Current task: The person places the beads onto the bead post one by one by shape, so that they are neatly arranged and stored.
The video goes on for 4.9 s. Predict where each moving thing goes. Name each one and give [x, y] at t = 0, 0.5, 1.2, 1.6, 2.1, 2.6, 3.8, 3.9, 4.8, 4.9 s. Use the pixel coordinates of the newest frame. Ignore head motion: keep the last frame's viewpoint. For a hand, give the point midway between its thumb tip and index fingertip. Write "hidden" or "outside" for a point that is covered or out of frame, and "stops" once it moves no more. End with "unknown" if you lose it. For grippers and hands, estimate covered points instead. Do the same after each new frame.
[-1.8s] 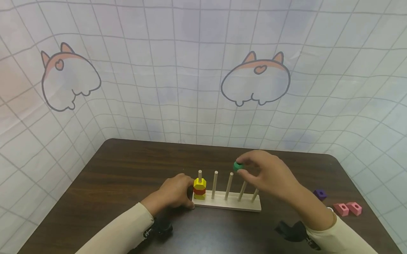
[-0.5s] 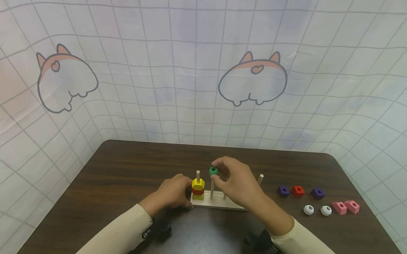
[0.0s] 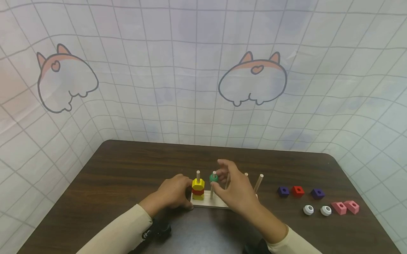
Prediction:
green round bead: [214, 179] [212, 188] [212, 195] stops
white round bead: [308, 210] [308, 210] [308, 210] [308, 210] [308, 210] [308, 210] [304, 212] [301, 211] [277, 189] [275, 185]
right hand: [215, 171] [218, 175] [216, 181] [219, 188] [234, 204] [268, 203] [294, 205] [291, 204] [271, 190] [270, 185]

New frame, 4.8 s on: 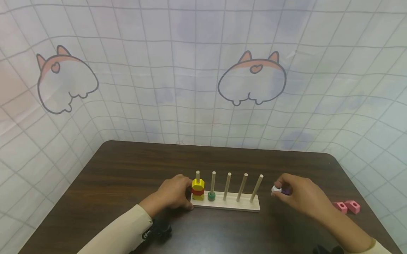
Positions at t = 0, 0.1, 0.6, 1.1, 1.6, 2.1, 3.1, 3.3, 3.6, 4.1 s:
white round bead: [277, 189] [275, 185] [268, 169] [254, 167] [241, 167] [228, 169] [213, 174] [213, 177] [214, 181] [213, 190]
right hand: [271, 190] [270, 185] [263, 169] [249, 167] [237, 168] [224, 169] [210, 171] [210, 171] [215, 168] [218, 173]

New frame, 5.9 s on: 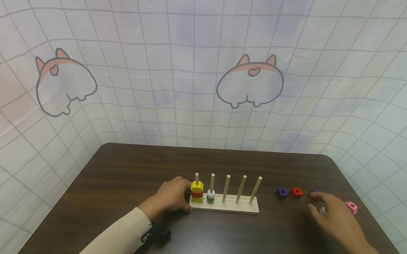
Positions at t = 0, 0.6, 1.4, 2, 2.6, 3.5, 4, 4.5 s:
white round bead: [323, 211] [319, 211] [301, 205] [283, 193] [277, 177] [257, 170] [244, 170] [233, 170]
right hand: [305, 198] [310, 205] [295, 202] [279, 191] [272, 178] [253, 170] [241, 171] [230, 171]

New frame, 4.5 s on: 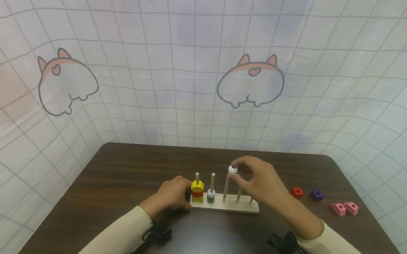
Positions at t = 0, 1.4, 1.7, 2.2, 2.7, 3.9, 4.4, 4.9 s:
white round bead: [233, 170] [213, 174] [213, 176] [212, 185] [211, 189] stops
right hand: [230, 171] [211, 172] [212, 173] [216, 173] [216, 177] [240, 209] [260, 203] [278, 193]

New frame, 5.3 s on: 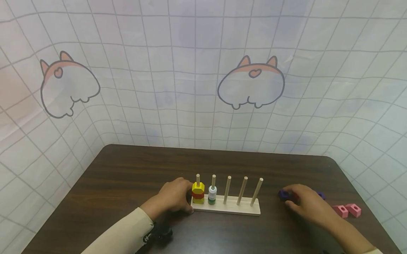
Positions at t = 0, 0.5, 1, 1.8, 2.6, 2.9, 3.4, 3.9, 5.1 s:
purple square bead: [284, 195] [281, 197] [274, 191] [266, 168] [245, 169] [238, 171] [230, 176] [230, 179] [228, 190]
right hand: [280, 194] [276, 195] [270, 189] [264, 168] [244, 170] [238, 171] [229, 174] [228, 172] [236, 176]

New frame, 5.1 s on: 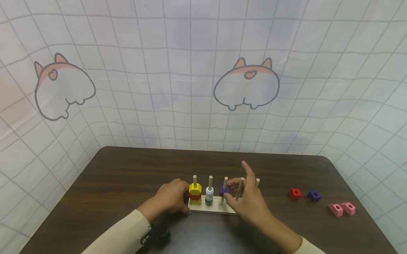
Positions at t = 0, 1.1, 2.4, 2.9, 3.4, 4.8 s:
purple square bead: [225, 190] [222, 202] stops
red square bead: [295, 193] [295, 193] [295, 193] [295, 193] [294, 194] [270, 171]
right hand: [233, 177] [229, 187] [276, 193] [286, 192] [288, 191] [266, 166]

